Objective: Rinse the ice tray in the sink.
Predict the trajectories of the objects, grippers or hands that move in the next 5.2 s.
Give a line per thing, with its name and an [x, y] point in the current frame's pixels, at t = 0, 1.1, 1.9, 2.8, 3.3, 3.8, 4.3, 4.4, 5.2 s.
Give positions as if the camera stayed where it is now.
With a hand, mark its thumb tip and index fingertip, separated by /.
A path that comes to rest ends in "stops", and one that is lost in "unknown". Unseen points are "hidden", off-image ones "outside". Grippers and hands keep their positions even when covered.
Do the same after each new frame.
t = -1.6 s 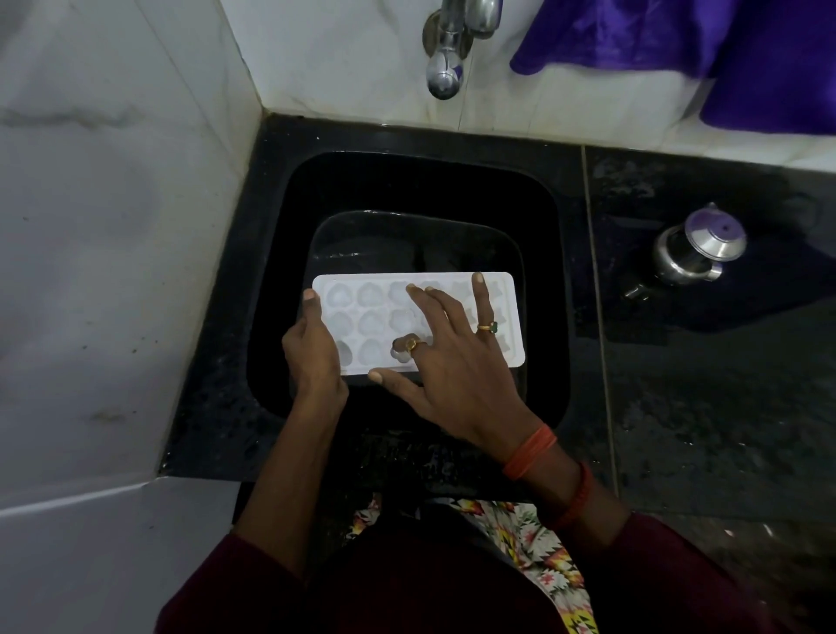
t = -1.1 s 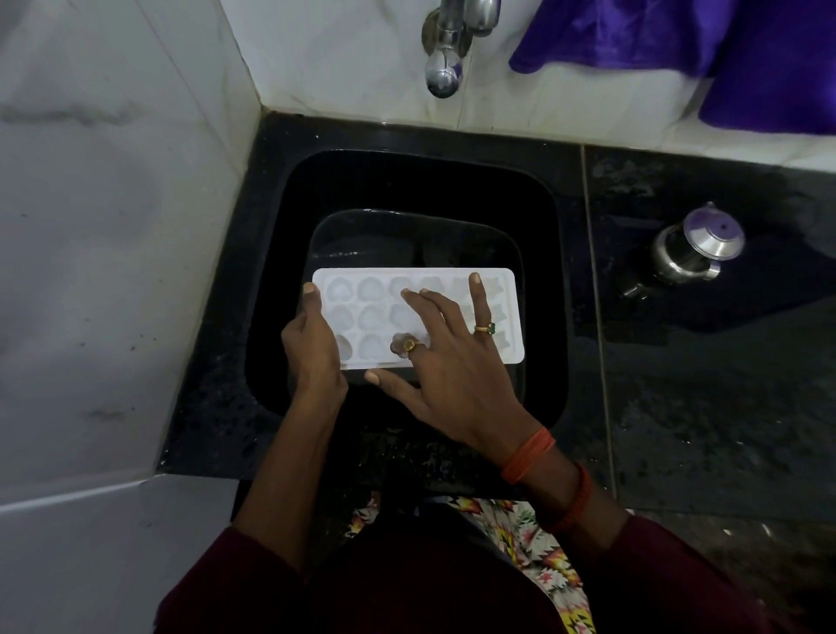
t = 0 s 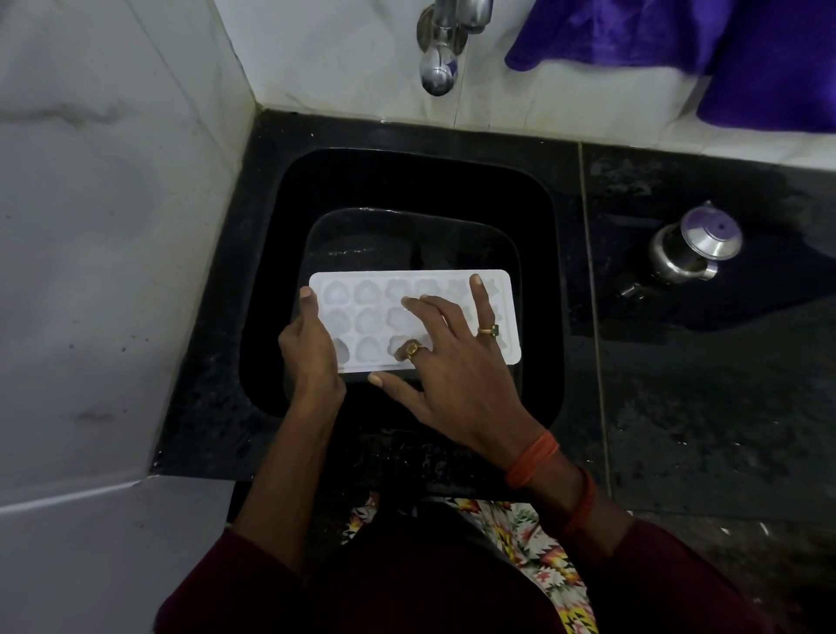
right hand: [376, 368]/[409, 346] [385, 354]/[416, 344] [357, 373]/[388, 347] [344, 372]/[377, 347] [341, 368]/[378, 340] [330, 379]/[375, 340] [328, 373]/[372, 340] [329, 371]/[371, 340] [343, 344]/[378, 314]

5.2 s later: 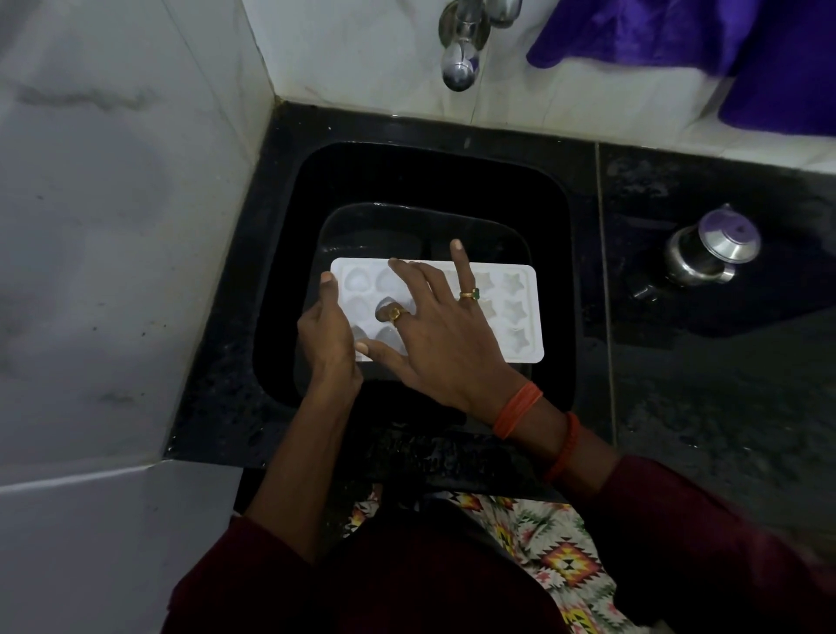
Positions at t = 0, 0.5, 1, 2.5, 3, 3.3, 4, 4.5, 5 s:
right hand: [360, 335]/[394, 307] [358, 328]/[393, 310] [358, 320]/[392, 305] [367, 314]/[399, 294] [368, 301]/[400, 285] [365, 297]/[399, 286] [363, 289]/[391, 275] [360, 295]/[397, 276] [361, 295]/[396, 278]

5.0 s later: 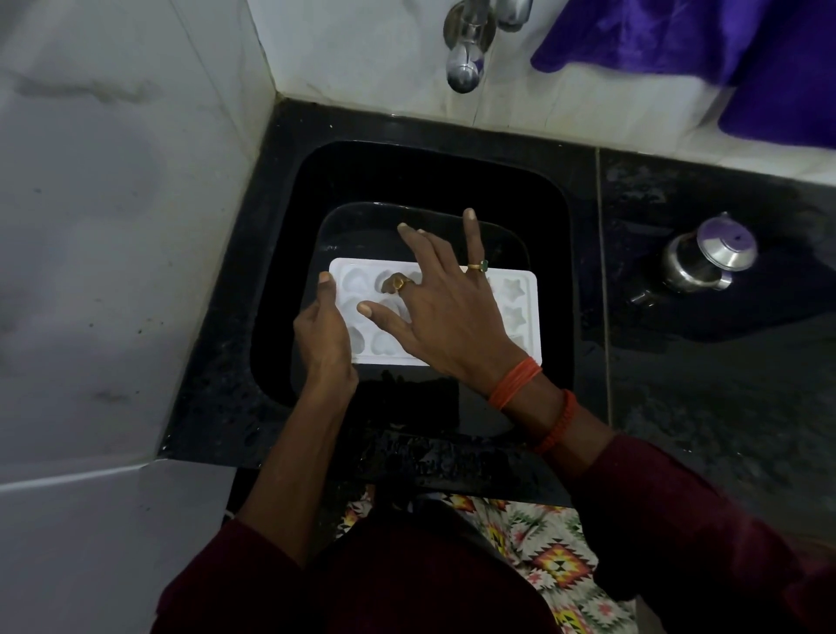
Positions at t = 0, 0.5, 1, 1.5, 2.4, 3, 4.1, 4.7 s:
white ice tray: [434, 312] [440, 312] [439, 312] [439, 312] [443, 310] [448, 305] [450, 304] [442, 301]
left hand: [323, 273]/[348, 287] [333, 270]/[365, 288] [332, 269]/[363, 286] [333, 267]/[361, 284] [338, 268]/[374, 286] [341, 274]/[376, 287] [344, 271]/[377, 285] [333, 270]/[368, 284]
right hand: [364, 296]/[398, 279] [348, 300]/[377, 276] [340, 294]/[374, 276] [336, 281]/[375, 273] [339, 290]/[373, 274] [345, 320]/[372, 310] [351, 307]/[382, 305] [339, 315]/[371, 302]

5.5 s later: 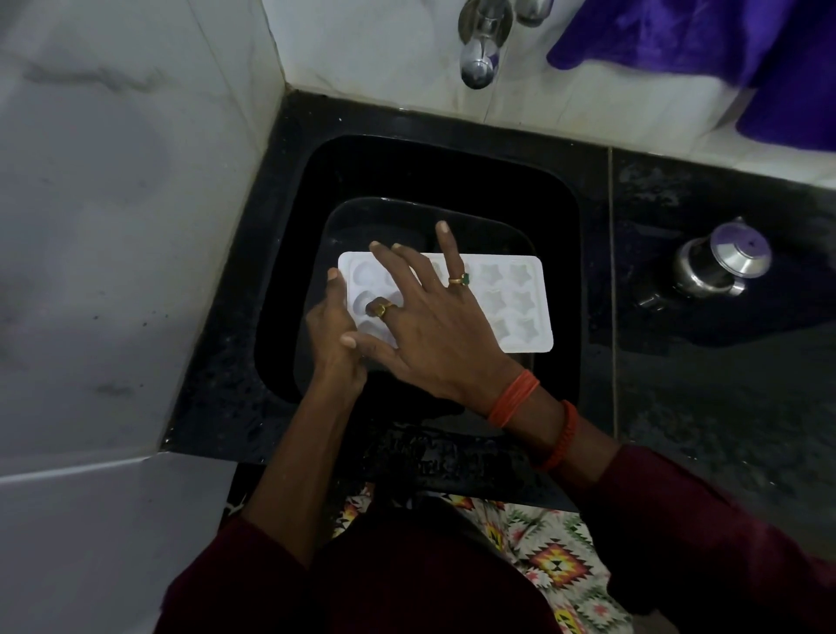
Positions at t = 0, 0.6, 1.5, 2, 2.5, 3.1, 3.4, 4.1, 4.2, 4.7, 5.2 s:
white ice tray: [444, 302] [446, 295] [445, 297] [448, 301] [451, 303] [449, 303] [452, 301] [463, 287] [465, 282] [458, 284] [451, 293]
left hand: [332, 269]/[363, 285] [340, 265]/[368, 277] [340, 271]/[372, 284] [348, 278]/[372, 294] [348, 271]/[378, 293] [345, 273]/[377, 294] [347, 273]/[380, 287] [357, 280]/[395, 289] [358, 278]/[396, 287] [355, 270]/[392, 283] [346, 274]/[375, 277]
right hand: [347, 329]/[383, 302] [356, 337]/[383, 327] [368, 351]/[383, 340] [384, 342]/[391, 331] [378, 343]/[397, 336] [373, 351]/[399, 338] [379, 355]/[394, 336] [377, 360]/[375, 319] [375, 358]/[372, 309] [365, 354]/[374, 292] [384, 303]/[400, 249]

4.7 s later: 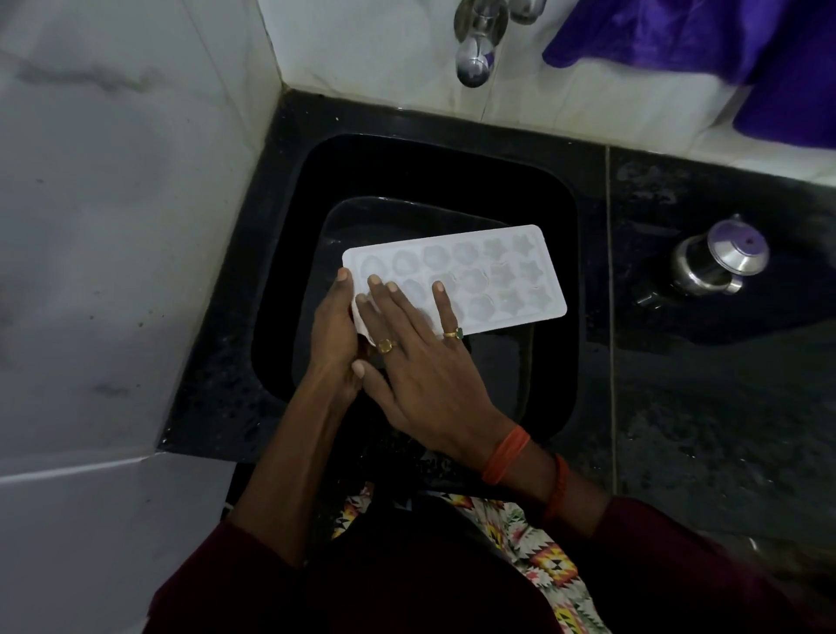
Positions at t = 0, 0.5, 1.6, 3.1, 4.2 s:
white ice tray: [455, 282] [447, 291] [429, 301] [434, 214] [442, 196]
left hand: [351, 269]/[388, 281] [342, 273]/[371, 276] [344, 279]/[372, 295] [338, 183]/[366, 201] [348, 166]/[369, 180]
right hand: [361, 352]/[371, 291] [380, 301]/[396, 248] [509, 290]/[491, 292] [497, 51]/[478, 74] [477, 49]/[481, 71]

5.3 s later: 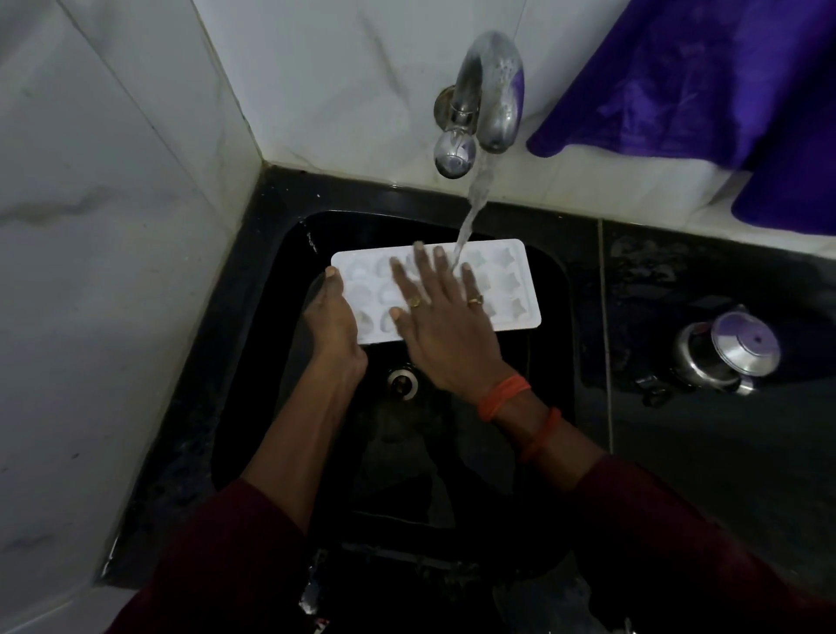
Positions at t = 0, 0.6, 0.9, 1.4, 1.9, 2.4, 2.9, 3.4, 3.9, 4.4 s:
white ice tray: [435, 290] [425, 298] [463, 295] [497, 291] [477, 302] [445, 301] [383, 323] [457, 297] [464, 301] [396, 329]
left hand: [336, 269]/[358, 277] [324, 273]/[345, 280] [365, 278]/[387, 287] [401, 283]/[428, 290] [397, 290]/[412, 296] [358, 293]/[384, 338] [293, 309]/[302, 331] [360, 296]/[379, 319] [377, 282]/[393, 303] [314, 292]/[319, 304]
right hand: [397, 310]/[399, 260] [453, 289]/[469, 248] [395, 302]/[398, 256] [472, 283]/[474, 246] [554, 308]/[538, 285] [512, 276]/[513, 296] [442, 276]/[450, 312] [521, 258]/[523, 271] [535, 296]/[531, 282] [483, 357]/[467, 333]

